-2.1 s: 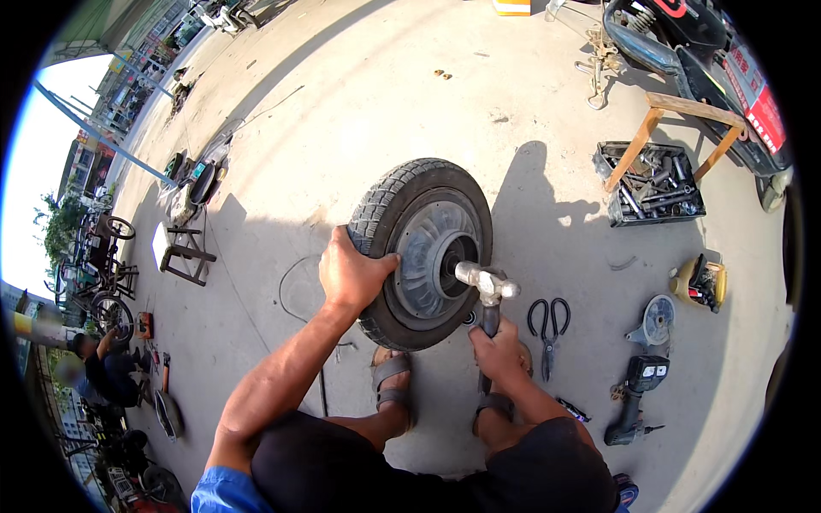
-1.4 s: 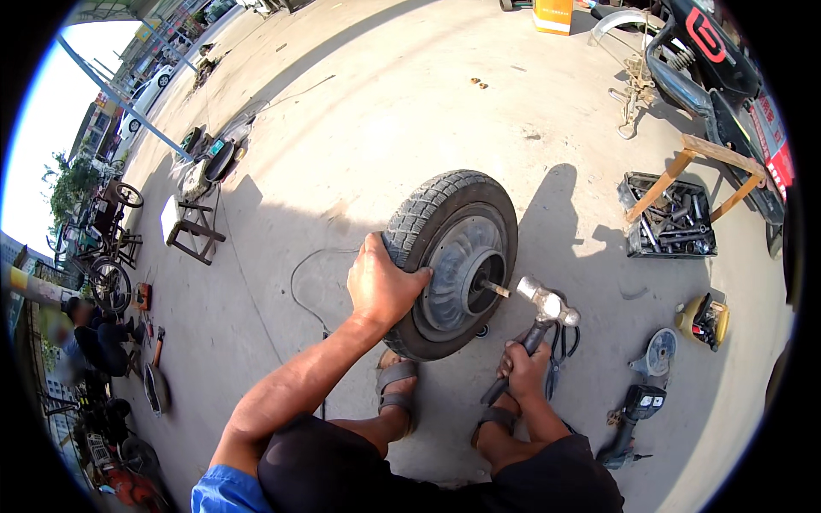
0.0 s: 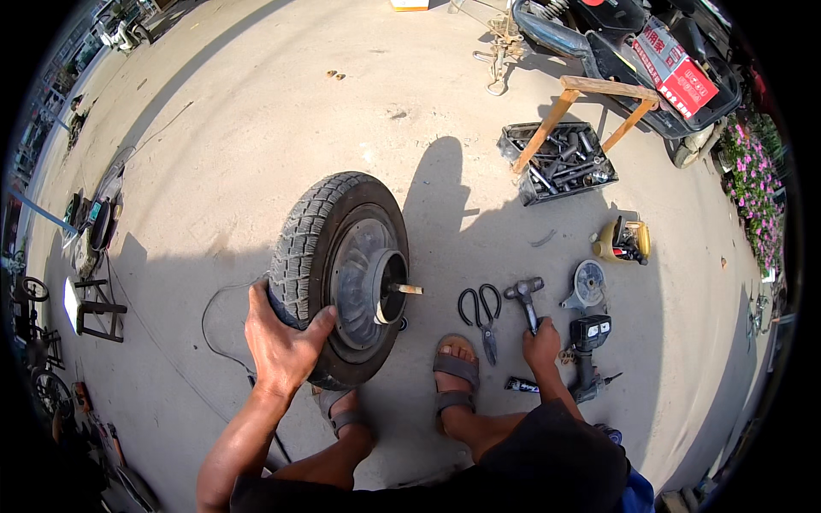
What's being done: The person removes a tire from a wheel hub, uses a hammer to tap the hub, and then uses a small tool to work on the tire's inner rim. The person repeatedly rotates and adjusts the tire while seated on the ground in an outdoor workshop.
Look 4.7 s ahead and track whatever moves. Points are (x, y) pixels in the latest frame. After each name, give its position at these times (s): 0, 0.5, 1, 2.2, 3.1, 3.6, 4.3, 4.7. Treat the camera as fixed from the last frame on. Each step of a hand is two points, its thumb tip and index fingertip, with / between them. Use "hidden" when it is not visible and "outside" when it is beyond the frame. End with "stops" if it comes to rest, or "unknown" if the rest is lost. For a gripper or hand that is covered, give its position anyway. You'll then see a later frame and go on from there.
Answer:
scooter wheel with black tire and metal hub motor: (341, 278) (341, 274) (321, 288) (326, 286) (323, 288) (313, 280) (305, 256) (308, 253)
dark screwdriver bit: (614, 376) (614, 376) (614, 376) (609, 373) (585, 249) (458, 270) stops
left hand: (330, 309)/(283, 287) (310, 292)/(274, 272) (273, 284)/(241, 271) (290, 280)/(250, 272) (297, 283)/(253, 276) (291, 281)/(256, 266) (286, 295)/(247, 280) (286, 281)/(242, 287)
right hand: (528, 332)/(539, 326) (500, 348)/(513, 335) (501, 373)/(511, 362) (607, 370)/(603, 374) (575, 255)/(570, 256) (469, 280)/(471, 276) (497, 145)/(499, 145) (495, 144)/(496, 147)

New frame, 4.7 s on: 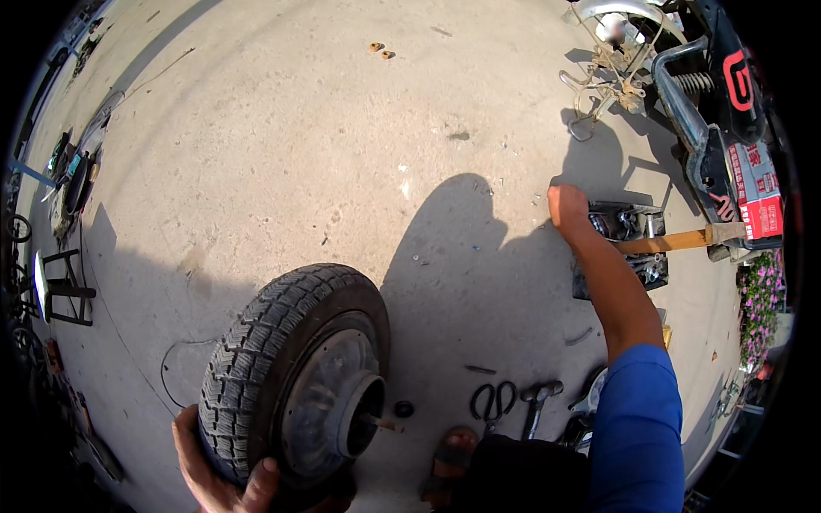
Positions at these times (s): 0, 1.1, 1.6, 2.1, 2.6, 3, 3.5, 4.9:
scooter wheel with black tire and metal hub motor: (298, 382) (303, 389) (304, 393) (306, 402) (310, 399) (310, 397) (309, 400) (305, 374)
handful of small screws: hidden (543, 189) (537, 192) (550, 193) (567, 193) (539, 193) (559, 209) (532, 155)
left hand: (269, 460)/(208, 405) (284, 467)/(218, 410) stops
right hand: (557, 199)/(556, 200) (538, 195)/(539, 193) (535, 194)/(534, 194) (535, 196)/(537, 192) (570, 189)/(565, 188) (531, 190)/(543, 201) (563, 195)/(559, 205) (522, 148)/(517, 154)

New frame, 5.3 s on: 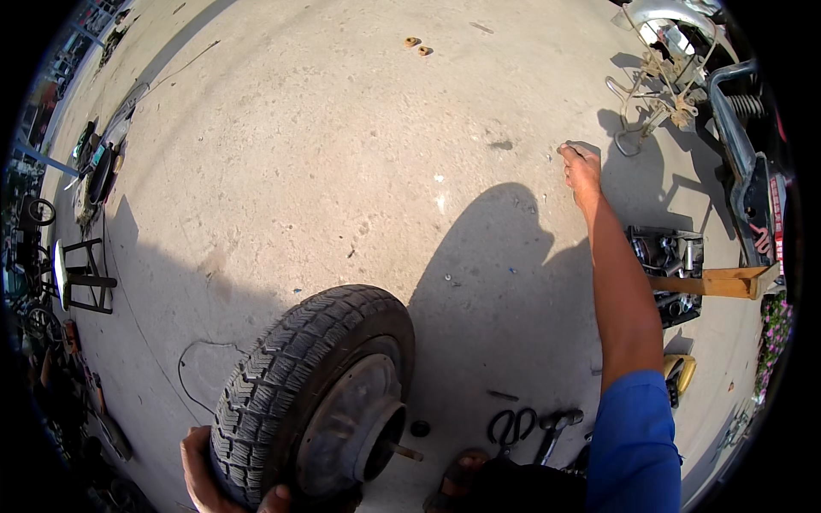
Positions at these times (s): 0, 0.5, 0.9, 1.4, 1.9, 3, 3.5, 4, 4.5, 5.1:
scooter wheel with black tire and metal hub motor: (316, 400) (312, 397) (313, 398) (314, 407) (317, 417) (312, 461) (312, 497) (288, 500) (283, 489) (298, 497)
handful of small screws: (571, 150) (562, 152) (551, 187) (555, 198) hidden (572, 302) (500, 399) (493, 403) (514, 360) (529, 368)
left hand: (286, 491)/(222, 428) (282, 490)/(218, 426) (280, 486)/(218, 422) (282, 487)/(221, 424) (291, 493)/(225, 431) (297, 504)/(234, 446) (301, 505)/(230, 461) outside/(218, 465) (288, 510)/(210, 457) outside/(221, 462)
right hand: (563, 148)/(560, 153) (553, 152)/(551, 154) (544, 185)/(552, 190) (545, 183)/(548, 194) (536, 186)/(537, 194) (573, 276)/(567, 289) (492, 410)/(488, 406) (488, 415)/(488, 404) (521, 375)/(513, 359) (534, 375)/(528, 358)

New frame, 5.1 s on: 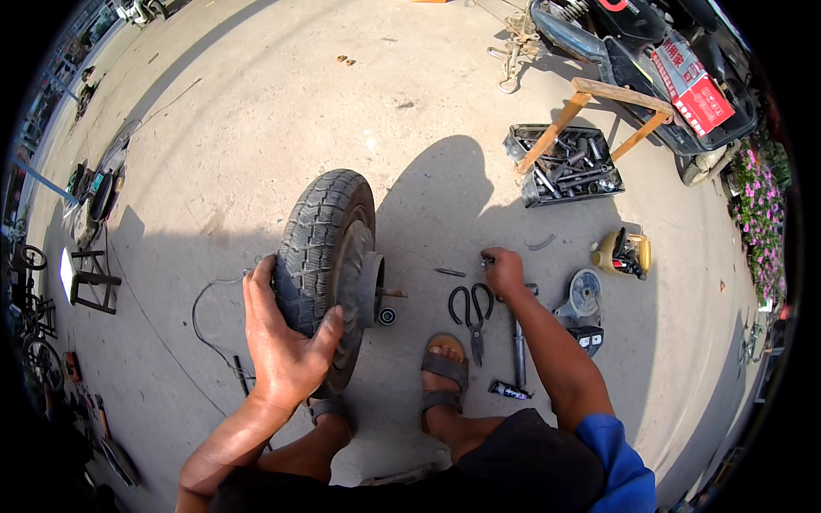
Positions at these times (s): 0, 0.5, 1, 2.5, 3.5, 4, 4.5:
scooter wheel with black tire and metal hub motor: (327, 277) (324, 279) (328, 273) (343, 307) (369, 338) stops
single small screw: hidden (493, 254) (468, 259) (304, 150) (335, 161) (341, 167) (331, 172)
left hand: (333, 313)/(271, 257) (326, 314)/(266, 258) (343, 310)/(279, 259) (368, 264)/(343, 233) (345, 228)/(327, 211) (348, 219)/(328, 215) (340, 223)/(323, 218)
right hand: (493, 265)/(483, 253) (492, 259)/(492, 249) (475, 259)/(468, 254) (316, 144)/(340, 169) (342, 166)/(350, 193) (348, 174)/(359, 199) (338, 180)/(352, 205)

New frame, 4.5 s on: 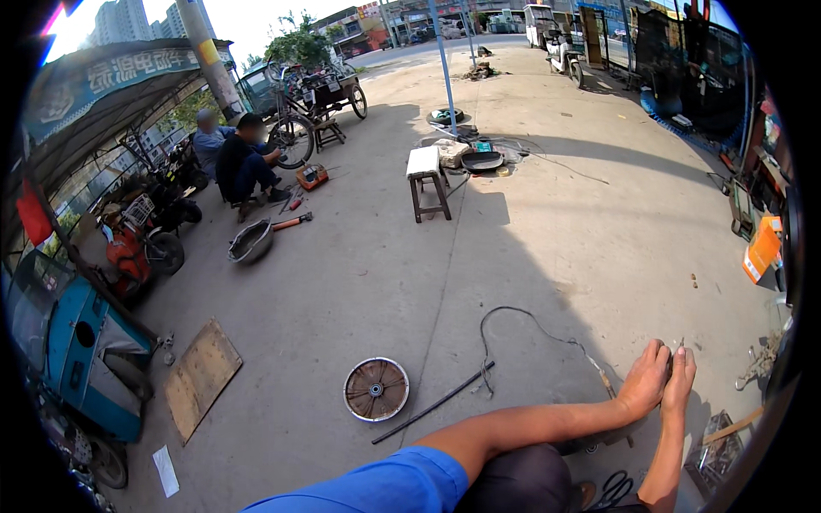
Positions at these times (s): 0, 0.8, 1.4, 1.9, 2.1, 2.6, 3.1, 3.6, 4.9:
scooter wheel with black tire and metal hub motor: (605, 433) (612, 435) (613, 431) (618, 432) (616, 435) (616, 435) (616, 434) (617, 434) (625, 412)
single small screw: (682, 341) (692, 351) hidden hidden hidden hidden hidden hidden (665, 417)
left hand: (666, 366)/(664, 356) (667, 379)/(667, 368) (661, 379)/(663, 370) (662, 383)/(664, 377) (663, 384)/(665, 380) (663, 384)/(664, 380) (663, 386)/(664, 383) (664, 389)/(664, 386) (653, 378)/(656, 368)
right hand: (683, 348)/(672, 364) (691, 356)/(680, 366) (673, 393)/(672, 392) (671, 392)/(667, 395) (673, 390)/(669, 394) (672, 391)/(667, 397) (675, 392)/(671, 397) (677, 393)/(670, 399) (667, 418)/(661, 428)

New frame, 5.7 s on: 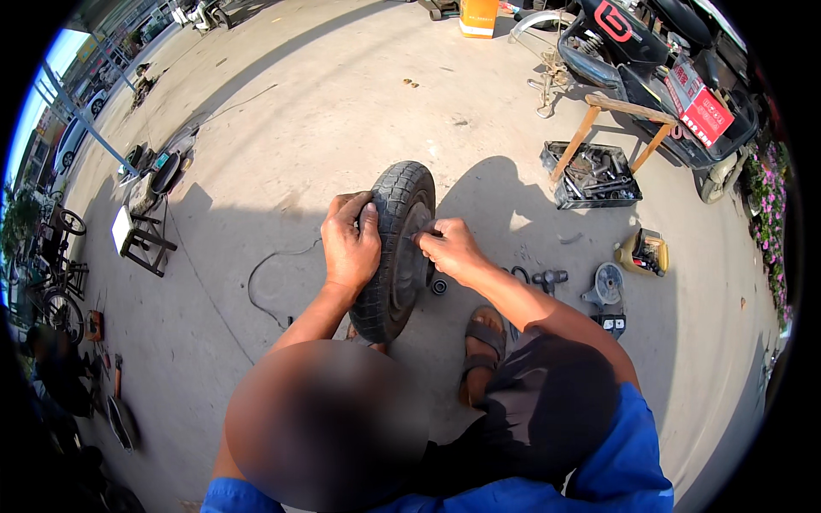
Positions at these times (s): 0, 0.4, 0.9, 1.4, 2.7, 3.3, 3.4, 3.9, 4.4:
left hand: (369, 207)/(370, 196) (363, 208)/(364, 195) (362, 207)/(363, 194) (361, 208)/(362, 196) (366, 207)/(365, 195) (379, 203)/(378, 191) (385, 201)/(383, 189) stops
right hand: (419, 238)/(423, 248) (413, 239)/(418, 245) (413, 240)/(421, 237) (410, 244)/(418, 240) (412, 232)/(423, 240) (424, 237)/(426, 234) (428, 232)/(432, 234) (437, 224)/(441, 233) (434, 229)/(439, 233)

